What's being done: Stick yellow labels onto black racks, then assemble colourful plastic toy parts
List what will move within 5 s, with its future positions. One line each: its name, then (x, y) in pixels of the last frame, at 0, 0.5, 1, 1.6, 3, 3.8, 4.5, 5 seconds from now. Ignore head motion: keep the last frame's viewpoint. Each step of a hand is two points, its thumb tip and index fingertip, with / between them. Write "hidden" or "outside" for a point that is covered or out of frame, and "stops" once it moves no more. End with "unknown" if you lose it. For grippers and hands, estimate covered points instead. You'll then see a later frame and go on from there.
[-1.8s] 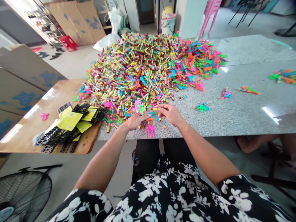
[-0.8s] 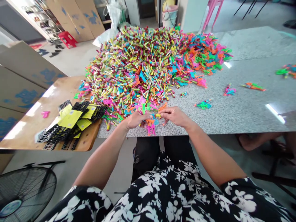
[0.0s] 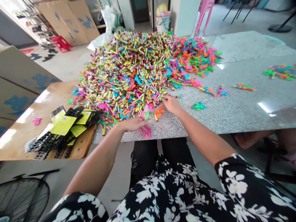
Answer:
green and pink toy parts: (147, 112) (147, 112) (149, 114) (150, 116) (185, 97) (216, 92) stops
yellow foil tube: (164, 99) (158, 97) (156, 106) (155, 110) (192, 99) hidden hidden hidden
orange plastic toy part: (160, 112) (160, 112) (160, 112) (160, 112) (160, 112) (160, 112) (153, 103) (157, 105)
small foil tube: (179, 96) (179, 96) (179, 96) (179, 96) hidden hidden (176, 110) (162, 110)
left hand: (153, 125)/(151, 130) (147, 122)/(152, 128) (155, 119)/(154, 117) (150, 118)/(142, 123) (151, 112)/(151, 110) (151, 107)/(154, 101) (152, 104)/(150, 104) (152, 100)/(154, 105)
right hand: (164, 101)/(163, 101) (158, 99)/(158, 99) (153, 107)/(156, 108) (157, 110)/(156, 109) (194, 97)/(190, 102) (174, 104)/(176, 103) (176, 112)/(176, 111) (160, 111)/(161, 111)

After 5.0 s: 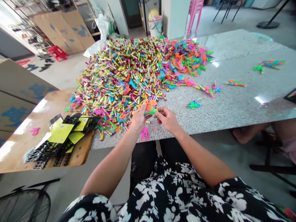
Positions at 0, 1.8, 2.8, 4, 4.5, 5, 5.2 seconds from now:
green and pink toy pieces: (150, 113) (153, 115) (146, 118) (143, 115) (145, 117) (148, 119) (160, 113)
blue foil tube: hidden (174, 107) (174, 107) (156, 115) (156, 117) (158, 118) (169, 112)
left hand: (146, 102)/(149, 107) (150, 115)/(149, 110) (142, 124)/(141, 117) (151, 115)/(148, 121) (153, 116)/(149, 123) (157, 120)/(156, 127) (150, 122)/(151, 122)
right hand: (155, 112)/(155, 112) (197, 93)/(205, 88) (184, 90)/(184, 86) (159, 114)/(157, 114) (158, 115)/(159, 116) (158, 116)/(159, 117) (173, 108)/(174, 109)

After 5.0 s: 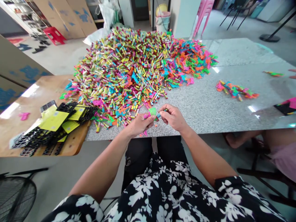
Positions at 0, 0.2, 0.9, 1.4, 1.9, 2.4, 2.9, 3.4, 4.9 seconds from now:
pink plastic toy part: (144, 133) (144, 133) (143, 128) (143, 118) (147, 116) (159, 113) (242, 90) stops
green and pink toy pieces: (151, 113) (162, 110) (214, 90) (214, 90) (214, 90) hidden hidden hidden hidden
blue foil tube: (159, 115) (170, 111) hidden hidden hidden hidden hidden hidden hidden
yellow foil tube: hidden hidden (143, 118) (151, 115) (154, 118) (167, 110) (246, 86) stops
pink and blue toy parts: hidden hidden hidden hidden hidden hidden hidden (136, 95) (150, 115)
left hand: (158, 116)/(155, 124) (150, 119)/(150, 119) (144, 130)/(138, 126) (146, 118)/(145, 115) (151, 119)/(149, 113) (151, 112)/(154, 105) (156, 99)/(155, 91) (138, 97)/(135, 94) (149, 114)/(145, 116)
right hand: (159, 113)/(159, 114) (174, 107)/(175, 108) (145, 118)/(146, 119) (154, 117)/(154, 116) (157, 118)/(157, 119) (170, 111)/(170, 111) (196, 102)/(195, 102) (158, 108)/(158, 104) (153, 108)/(153, 107)

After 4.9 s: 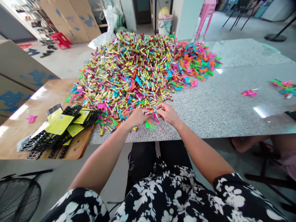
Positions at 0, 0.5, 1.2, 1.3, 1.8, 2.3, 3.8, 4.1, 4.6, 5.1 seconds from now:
pink and blue toy parts: (154, 118) (157, 119) (157, 121) (157, 121) (158, 124) (165, 119) hidden hidden hidden hidden
green and orange toy parts: (150, 125) (150, 125) (150, 125) (150, 125) (150, 125) (150, 125) (152, 109) (154, 111) (154, 112) (155, 114)
left hand: (153, 117)/(149, 119) (155, 120)/(148, 121) (157, 124)/(152, 123) (158, 124)/(152, 122) (161, 125)/(152, 122) (155, 120)/(152, 121) (155, 113)/(154, 115) (158, 115)/(156, 117) (160, 117)/(157, 120) (161, 118)/(157, 122)
right hand: (158, 112)/(158, 110) (160, 114)/(159, 112) (159, 115)/(159, 114) (158, 113)/(160, 113) (154, 115)/(157, 115) (170, 108)/(171, 109) (164, 113)/(162, 113) (166, 112)/(164, 114) (167, 111)/(167, 114) (167, 112)/(167, 116)

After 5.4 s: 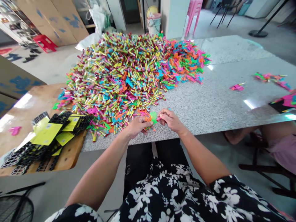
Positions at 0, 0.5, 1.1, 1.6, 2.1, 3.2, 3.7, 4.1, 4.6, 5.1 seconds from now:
green and orange toy parts: (151, 118) (214, 92) stops
blue and orange toy pieces: hidden hidden hidden (143, 75) (144, 108) (154, 118) (157, 122) (157, 119) (158, 120) (156, 124)
yellow foil tube: hidden hidden hidden hidden hidden (156, 111) (159, 113) (159, 112) (159, 112) (161, 118)
left hand: (156, 123)/(153, 127) (142, 109)/(140, 103) (161, 78)/(159, 69) (148, 77)/(148, 75) (143, 100)/(148, 103) (157, 119)/(155, 118) (158, 123)/(156, 124) (159, 120)/(156, 122) (159, 121)/(156, 123) (161, 126)/(157, 126)
right hand: (159, 116)/(159, 119) (170, 111)/(172, 104) (196, 94)/(196, 92) (191, 95)/(190, 96) (149, 112)/(148, 110) (158, 114)/(157, 112) (161, 116)/(159, 113) (163, 115)/(160, 112) (163, 115)/(160, 112) (166, 122)/(162, 119)

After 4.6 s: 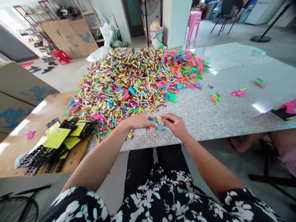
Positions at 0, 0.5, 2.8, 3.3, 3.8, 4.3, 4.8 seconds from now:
yellow foil tube: (159, 118) (160, 124) hidden hidden hidden hidden hidden
heap of colourful plastic toy parts: (186, 67) (186, 67) (186, 67) (186, 67) (184, 61) (179, 46) (167, 89)
left hand: (158, 127)/(156, 128) (159, 131)/(156, 132) (174, 107)/(177, 97) (172, 110)/(175, 100) (173, 108)/(173, 98) (173, 105)/(172, 99) (156, 112)/(155, 109)
right hand: (162, 120)/(159, 118) (164, 128)/(161, 125) (201, 85)/(201, 83) (204, 63)/(209, 62) unknown

